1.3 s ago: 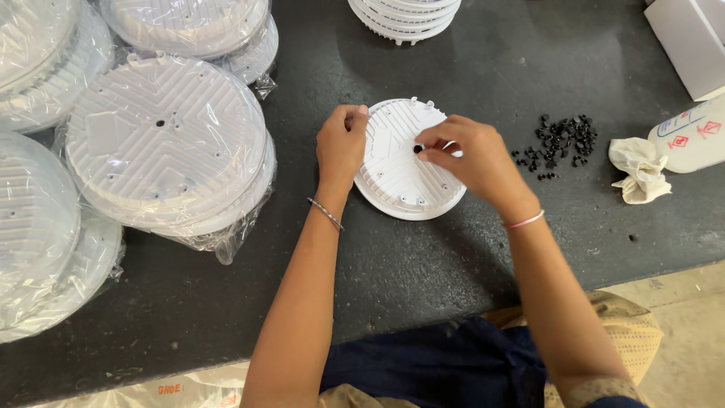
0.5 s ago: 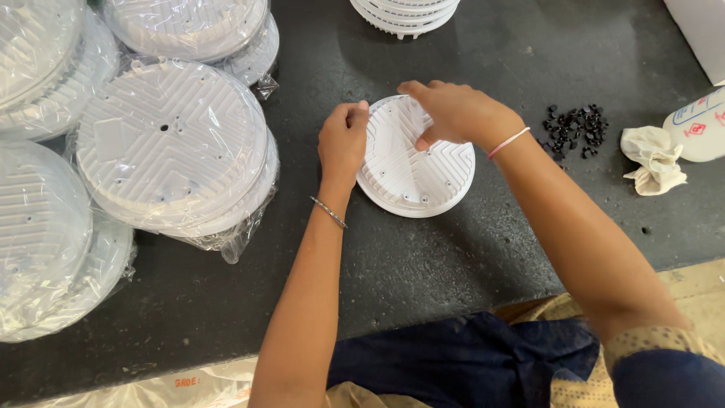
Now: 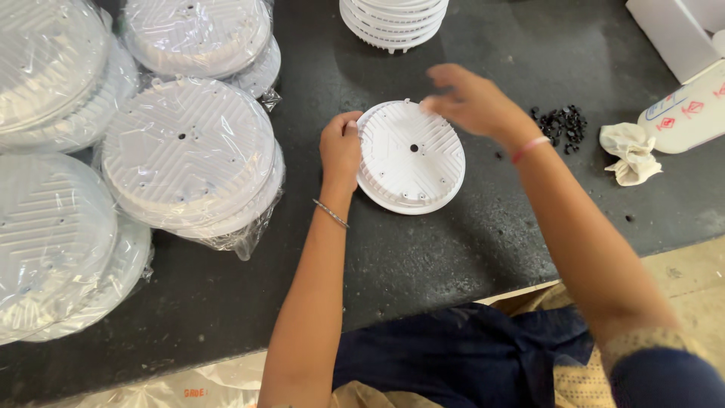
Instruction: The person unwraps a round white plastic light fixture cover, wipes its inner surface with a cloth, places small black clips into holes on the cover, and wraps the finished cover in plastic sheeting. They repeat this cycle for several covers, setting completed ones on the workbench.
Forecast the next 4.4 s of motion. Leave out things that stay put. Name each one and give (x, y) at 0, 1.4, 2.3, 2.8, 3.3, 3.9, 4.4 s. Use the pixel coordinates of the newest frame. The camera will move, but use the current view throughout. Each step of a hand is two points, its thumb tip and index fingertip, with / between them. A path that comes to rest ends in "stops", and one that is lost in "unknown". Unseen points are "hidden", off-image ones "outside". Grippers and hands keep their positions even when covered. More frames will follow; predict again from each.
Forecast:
round white plastic cover: (410, 156) outside outside outside hidden hidden outside
round white plastic cover: (187, 147) (187, 147) (187, 147) (187, 147) (187, 147) (171, 94) (431, 10)
clear plastic bag: (193, 164) (193, 164) (193, 164) (193, 164) (193, 164) (174, 100) (418, 16)
left hand: (352, 119)/(360, 113) (354, 48)/(351, 44) (353, 37)/(350, 36) (358, 38)/(354, 36) (369, 39)/(363, 34) (357, 41)/(356, 38) (278, 7)/outside
right hand: (426, 106)/(434, 71) outside outside outside outside (196, 8)/(227, 37) outside

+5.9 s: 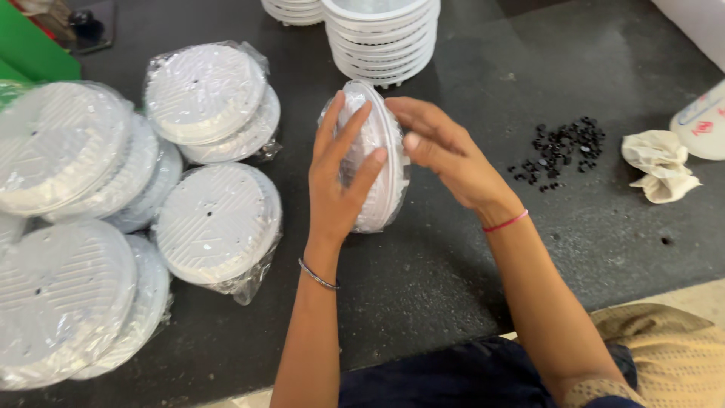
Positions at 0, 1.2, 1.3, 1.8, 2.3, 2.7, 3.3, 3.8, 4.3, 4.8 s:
round white plastic cover: (365, 156) (369, 150) (380, 147) (395, 153) (403, 149) (383, 148) (403, 150) (437, 110) (438, 95) (431, 90)
round white plastic cover: (392, 159) (391, 163) (399, 163) (405, 173) (410, 166) (386, 165) (406, 165) (440, 122) (442, 106) (434, 100)
clear plastic bag: (365, 156) (384, 129) (393, 126) (404, 135) (428, 130) (400, 135) (403, 143) (393, 214) (199, 361) hidden
left hand: (381, 154)/(367, 107) (320, 72)/(319, 69) (344, 70)/(342, 64) (396, 67)/(395, 61) (369, 67)/(356, 52) (322, 127)/(333, 139) (310, 130)/(306, 130) (392, 242)/(353, 186) outside/(162, 402) (230, 338)/(231, 336)
right hand: (410, 143)/(393, 105) (453, 126)/(453, 123) (466, 104)/(468, 89) (417, 126)/(423, 111) (478, 111)/(462, 115) (444, 136)/(453, 136) (459, 105)/(454, 106) (501, 85)/(497, 87) (498, 62)/(470, 71) (500, 51)/(482, 68)

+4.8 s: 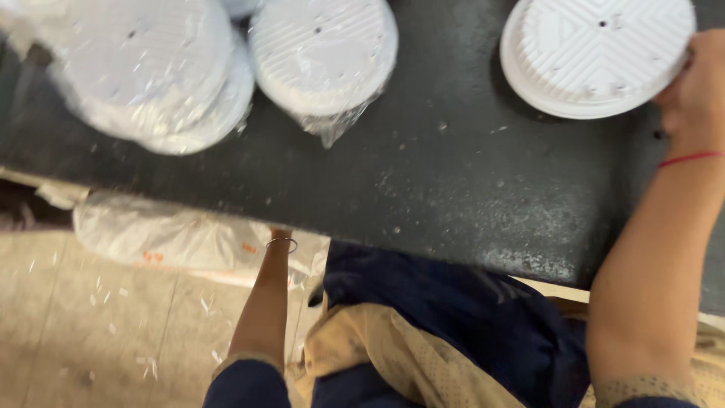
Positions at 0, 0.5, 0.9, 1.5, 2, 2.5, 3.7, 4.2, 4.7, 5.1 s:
round white plastic cover: (598, 43) (573, 37) (548, 29) (562, 22) (562, 22) (567, 12) (620, 46) stops
round white plastic cover: (595, 57) (565, 48) (541, 41) (555, 36) (555, 36) (550, 32) hidden hidden hidden hidden
small black clip: hidden hidden hidden hidden hidden hidden hidden hidden (724, 109) (685, 46)
left hand: (289, 197)/(290, 196) (305, 224)/(304, 225) (295, 220)/(294, 220) (349, 305)/(348, 301) outside outside outside outside outside outside
right hand: (704, 29)/(669, 40) (681, 36)/(665, 42) (645, 49)/(630, 63) (667, 39)/(646, 47) (706, 16)/(688, 4) (669, 26)/(658, 11) outside outside outside outside

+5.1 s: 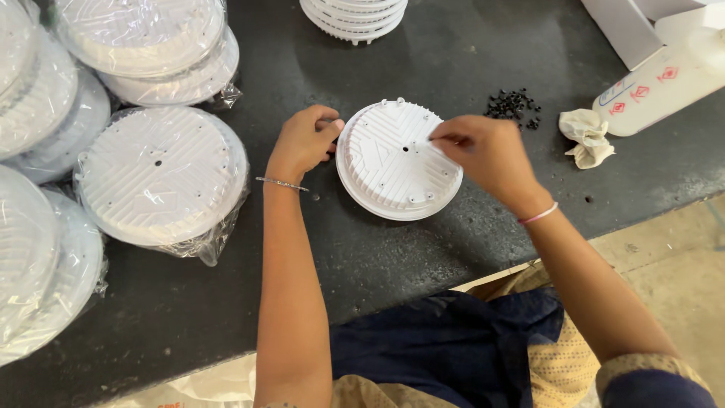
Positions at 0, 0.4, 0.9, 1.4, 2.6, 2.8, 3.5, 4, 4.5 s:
round white plastic cover: (400, 159) (400, 159) (400, 159) (400, 159) (400, 159) (400, 159) (358, 88) (372, 86) (405, 91)
round white plastic cover: hidden hidden hidden hidden hidden hidden (358, 79) (394, 60) (426, 42)
small black clip: (431, 139) (406, 145) (406, 144) (410, 145) (410, 145) (410, 145) (359, 83) (366, 83) (399, 86)
left hand: (339, 124)/(336, 118) (336, 120)/(330, 110) (335, 120)/(328, 111) (333, 120)/(327, 111) (334, 120)/(327, 110) (331, 125)/(332, 124) (308, 84)/(294, 87) (317, 73)/(308, 80) (277, 61)/(285, 68)
right hand: (442, 143)/(440, 133) (415, 148)/(411, 140) (414, 150)/(411, 143) (418, 130)/(414, 97) (412, 146)/(397, 73) (448, 110)/(458, 88) (415, 71)/(403, 77) (436, 57)/(412, 78) (465, 42)/(440, 68)

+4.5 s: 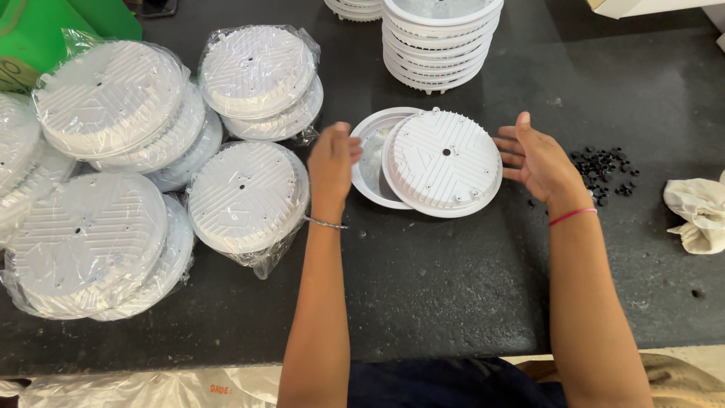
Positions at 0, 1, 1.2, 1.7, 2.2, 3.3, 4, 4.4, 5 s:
round white plastic cover: (443, 162) (450, 124) (452, 120) (449, 117) (456, 124) (420, 145) (430, 142) (430, 138) (423, 141)
small black clip: (446, 152) (463, 122) (463, 122) (457, 121) (453, 148) (415, 149) (427, 147) stops
left hand: (340, 125)/(349, 128) (347, 116)/(389, 97) (346, 117)/(387, 95) (349, 116)/(386, 96) (349, 118)/(380, 93) (350, 120)/(367, 106) (322, 122)/(374, 100) (317, 119)/(375, 94) (326, 117)/(379, 111)
right hand: (524, 113)/(502, 131) (561, 104)/(510, 105) (567, 105)/(515, 101) (573, 101)/(518, 93) (591, 102)/(531, 80) (526, 56)/(524, 40) (550, 107)/(474, 96) stops

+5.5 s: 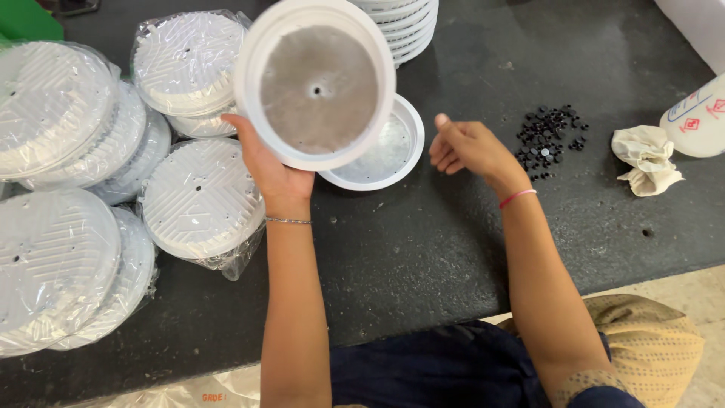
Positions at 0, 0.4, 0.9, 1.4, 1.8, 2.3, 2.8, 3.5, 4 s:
round white plastic cover: (316, 84) (311, 85) (361, 87) (412, 158) (421, 190) (420, 198) (419, 202) (429, 207) (422, 209)
small black clip: (316, 91) (313, 91) (360, 93) (409, 159) (417, 190) (417, 196) (419, 201) (426, 206) (423, 206)
crumpled off-white cloth: (646, 160) (646, 160) (646, 160) (646, 160) (646, 160) (646, 160) (637, 163) (676, 124) outside
white plastic bottle with red labels: (697, 119) (697, 119) (697, 119) (697, 119) (697, 119) (697, 119) (697, 119) (697, 119) outside
left hand: (227, 119)/(261, 86) (228, 119)/(255, 86) (274, 112)/(311, 86) (324, 103)/(370, 111) (382, 130)/(393, 135) (384, 140)/(400, 142) (384, 144)/(400, 153) (395, 149)/(409, 163) (393, 150)/(407, 162)
right hand: (442, 114)/(436, 150) (405, 138)/(395, 155) (431, 107)/(402, 107) (461, 93)/(437, 112) (374, 58)/outside (430, 162)/(427, 127) (670, 151)/(674, 131) (709, 133)/(695, 117) outside

